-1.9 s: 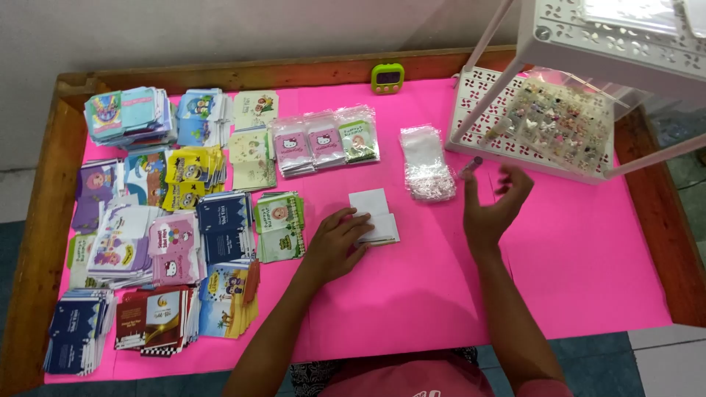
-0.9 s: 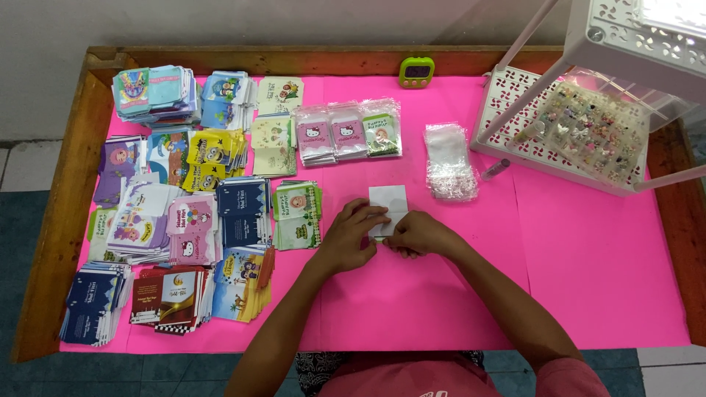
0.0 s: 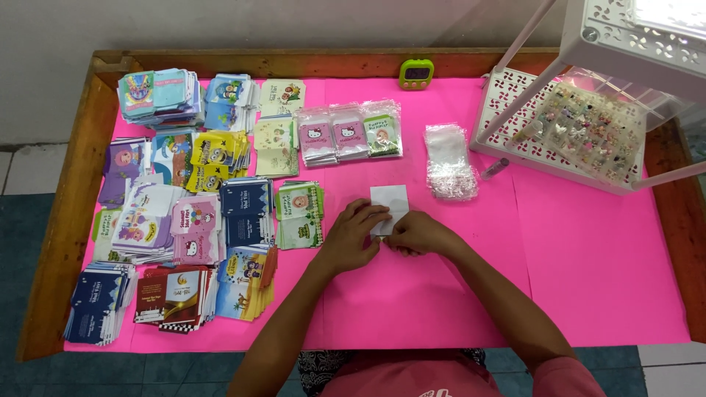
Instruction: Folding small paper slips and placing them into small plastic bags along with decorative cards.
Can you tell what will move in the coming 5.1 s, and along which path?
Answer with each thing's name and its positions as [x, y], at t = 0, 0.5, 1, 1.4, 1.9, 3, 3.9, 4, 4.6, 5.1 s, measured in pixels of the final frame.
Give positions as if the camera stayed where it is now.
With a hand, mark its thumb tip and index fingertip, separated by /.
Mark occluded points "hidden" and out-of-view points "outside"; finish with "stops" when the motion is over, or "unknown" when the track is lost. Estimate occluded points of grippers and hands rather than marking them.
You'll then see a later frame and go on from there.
green printed paper envelope: [390, 211] [387, 216] [394, 232] [398, 233] stops
left hand: [375, 240]/[389, 217] [392, 242]/[390, 221] [397, 232]/[393, 209] [401, 235]/[393, 217] [406, 242]/[393, 221] [405, 238]/[392, 217] [400, 234]/[390, 219] stops
right hand: [387, 244]/[396, 251] [403, 232]/[416, 218] [409, 220]/[405, 209] [412, 219]/[412, 216] [395, 216]/[402, 222] [419, 213]/[424, 217] [406, 227]/[408, 216] [406, 227]/[409, 210] [405, 229]/[412, 212] [404, 231]/[413, 215]

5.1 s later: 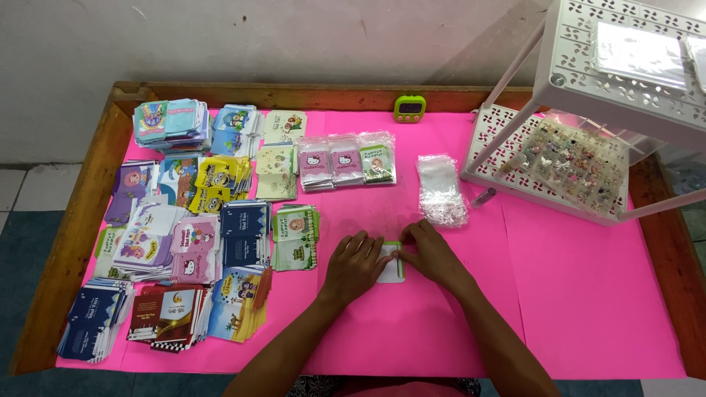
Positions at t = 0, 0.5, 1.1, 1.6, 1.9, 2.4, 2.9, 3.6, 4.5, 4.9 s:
green printed paper envelope: [389, 262] [384, 271] [407, 199] [402, 204] [404, 203] [404, 204] [397, 201] [394, 215] [393, 252] [393, 253]
left hand: [388, 256]/[381, 241] [381, 246]/[377, 244] [391, 231]/[375, 218] [389, 222]/[385, 218] [388, 220]/[384, 216] [386, 219]/[382, 215] [379, 218]/[377, 213] [391, 229]/[389, 224] [390, 227]/[386, 222] [386, 231]/[386, 230]
right hand: [395, 257]/[403, 241] [390, 258]/[391, 246] [406, 221]/[412, 225] [400, 223]/[402, 235] [406, 216]/[398, 234] [402, 216]/[395, 233] [436, 206]/[418, 234] [402, 224]/[401, 221] [391, 234]/[390, 230] [394, 238]/[389, 236]

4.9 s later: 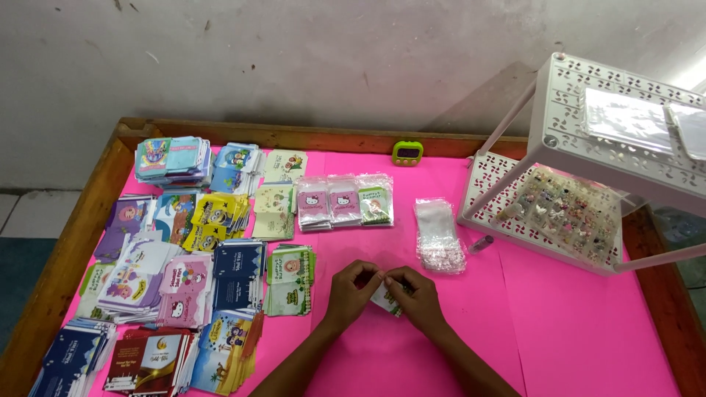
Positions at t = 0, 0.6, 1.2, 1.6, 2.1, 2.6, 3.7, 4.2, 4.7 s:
green printed paper envelope: [387, 298] [387, 299] [374, 290] [352, 262] [388, 292] [385, 303] [378, 276] [391, 269] [385, 259]
left hand: [381, 275]/[381, 273] [383, 276]/[382, 277] [365, 263]/[366, 270] [335, 249]/[338, 253] [385, 282]/[383, 276] [380, 277]/[378, 277] [357, 257]/[361, 258] [375, 271]/[375, 271] [370, 264]/[369, 261]
right hand: [388, 281]/[384, 279] [386, 281]/[384, 282] [387, 285]/[390, 291] [391, 283]/[391, 288] [393, 273]/[386, 272] [386, 284]/[380, 286] [384, 281]/[384, 275] [384, 283]/[401, 260] [399, 275]/[413, 253]

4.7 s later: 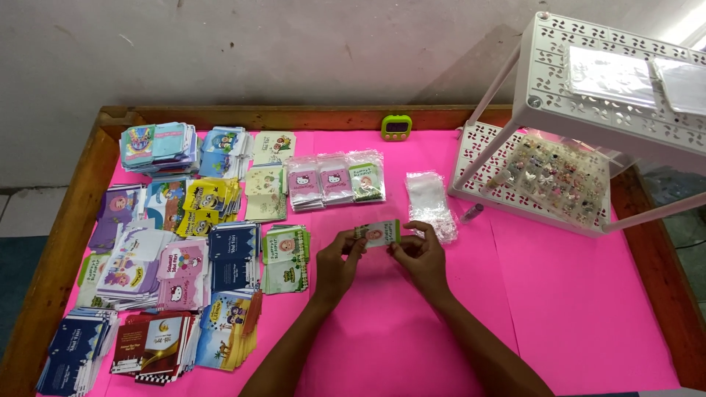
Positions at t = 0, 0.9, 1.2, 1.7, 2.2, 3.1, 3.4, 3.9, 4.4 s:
green printed paper envelope: [377, 234] [377, 255] [377, 255] [376, 253] [376, 254] [374, 253] [384, 242] stops
small clear plastic bag: hidden [424, 203] [424, 203] [424, 204] [423, 205] [348, 224] [348, 224] [346, 229] [352, 232]
left hand: [363, 239]/[362, 237] [374, 251]/[356, 244] [374, 251]/[361, 246] [376, 254]/[371, 253] [375, 253]/[373, 250] [343, 228]/[332, 218] [340, 227]/[331, 217] [353, 232]/[345, 220] [363, 239]/[355, 223]
right hand: [392, 249]/[405, 227] [430, 217]/[429, 212] [431, 217]/[429, 212] [442, 215]/[437, 212] [436, 217]/[433, 217] [377, 263]/[384, 241] [392, 241]/[397, 233] [391, 241]/[393, 234] [391, 243]/[392, 237]

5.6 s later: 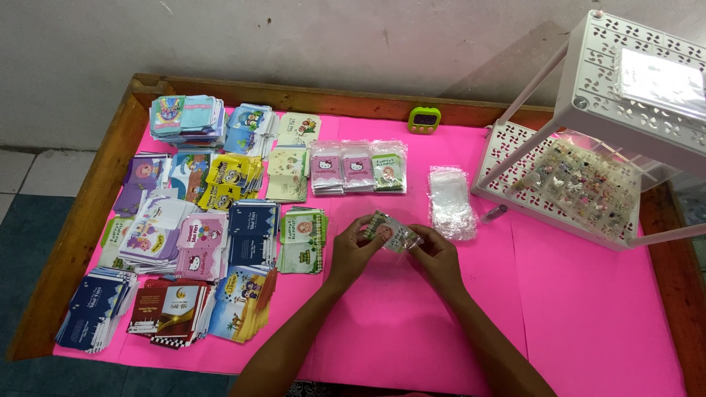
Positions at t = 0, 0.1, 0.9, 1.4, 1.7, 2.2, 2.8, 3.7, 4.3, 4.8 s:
green printed paper envelope: [390, 233] [392, 233] [400, 228] [396, 234] [381, 214] [400, 223] [398, 223] [392, 229] [395, 222] [393, 176]
small clear plastic bag: [395, 234] [397, 235] [405, 232] [401, 236] [382, 212] [400, 220] [398, 221] [392, 226] [395, 218] [393, 172]
left hand: [389, 232]/[377, 216] [392, 235]/[382, 218] [385, 231]/[381, 229] [379, 228]/[380, 217] [376, 230]/[374, 223] [382, 231]/[383, 228] [382, 233]/[382, 232] [380, 230]/[380, 226] [386, 237]/[382, 229] [388, 243]/[387, 233]
right hand: [405, 247]/[407, 230] [407, 247]/[407, 233] [409, 242]/[417, 231] [405, 243]/[414, 237] [440, 223]/[422, 224] [412, 239]/[413, 237] [410, 239]/[411, 241] [404, 243]/[406, 241] [401, 245]/[407, 233] [398, 196]/[413, 187]

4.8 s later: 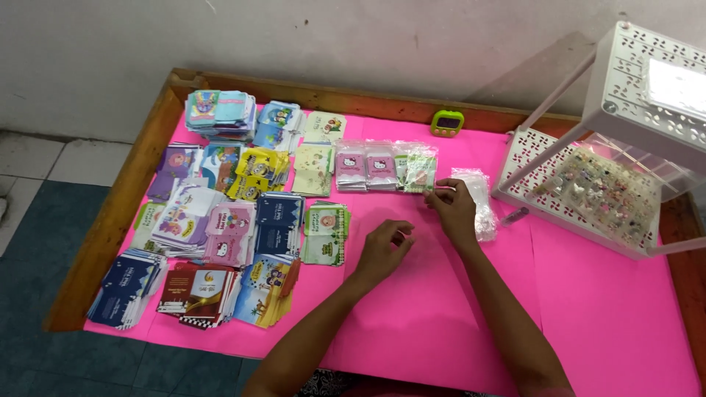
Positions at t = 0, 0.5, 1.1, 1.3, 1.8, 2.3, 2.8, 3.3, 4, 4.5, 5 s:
green printed paper envelope: [325, 234] [325, 234] [325, 234] [325, 234] [325, 234] [339, 227] [340, 227] [399, 222] [403, 235] [400, 233] [397, 234]
small purple stick tool: [514, 216] [514, 216] [514, 216] [514, 216] [514, 216] [514, 216] [514, 216] [514, 216] [444, 252] [414, 278] [425, 243]
left hand: [412, 238]/[411, 228] [411, 239]/[410, 230] [356, 224]/[328, 211] [350, 225]/[329, 215] [342, 219]/[335, 204] [340, 212]/[336, 205] [340, 208]/[338, 206] [409, 244]/[410, 249] [408, 255]/[414, 234] [403, 248]/[408, 234] [404, 251]/[405, 240]
right hand: [423, 193]/[437, 185] [413, 184]/[415, 173] [404, 218]/[401, 209] [408, 251]/[406, 242] [405, 249]/[403, 244] [405, 249]/[403, 244] [404, 248]/[403, 243] [501, 210]/[533, 205] [432, 248]/[440, 238] [403, 273]/[410, 268] [415, 241]/[422, 236]

